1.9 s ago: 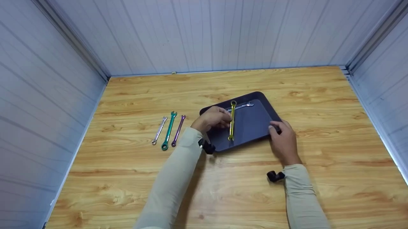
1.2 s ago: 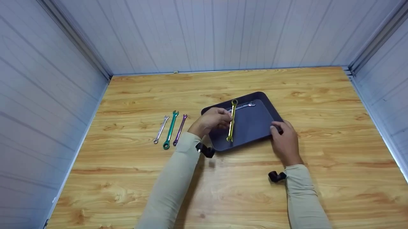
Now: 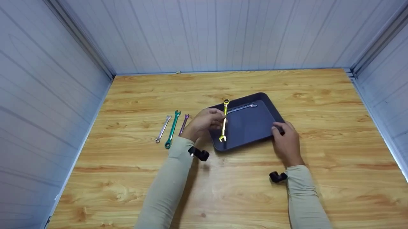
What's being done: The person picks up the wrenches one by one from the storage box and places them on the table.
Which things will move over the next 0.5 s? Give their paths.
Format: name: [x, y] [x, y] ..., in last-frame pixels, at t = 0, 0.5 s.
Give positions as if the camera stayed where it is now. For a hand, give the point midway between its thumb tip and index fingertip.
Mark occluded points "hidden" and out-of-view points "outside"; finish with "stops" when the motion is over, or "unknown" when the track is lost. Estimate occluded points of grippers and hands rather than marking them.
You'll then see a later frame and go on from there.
left hand: [223, 116] [215, 113]

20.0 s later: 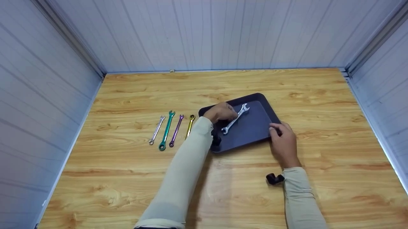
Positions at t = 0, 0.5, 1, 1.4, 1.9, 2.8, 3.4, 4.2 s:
silver double open-end wrench: [235, 119] [234, 119] [235, 119] [235, 119] [237, 119] [236, 115] [233, 113] [225, 109]
left hand: [233, 116] [233, 117] [232, 119] [233, 119] [234, 118] [234, 113] [229, 113] [222, 108]

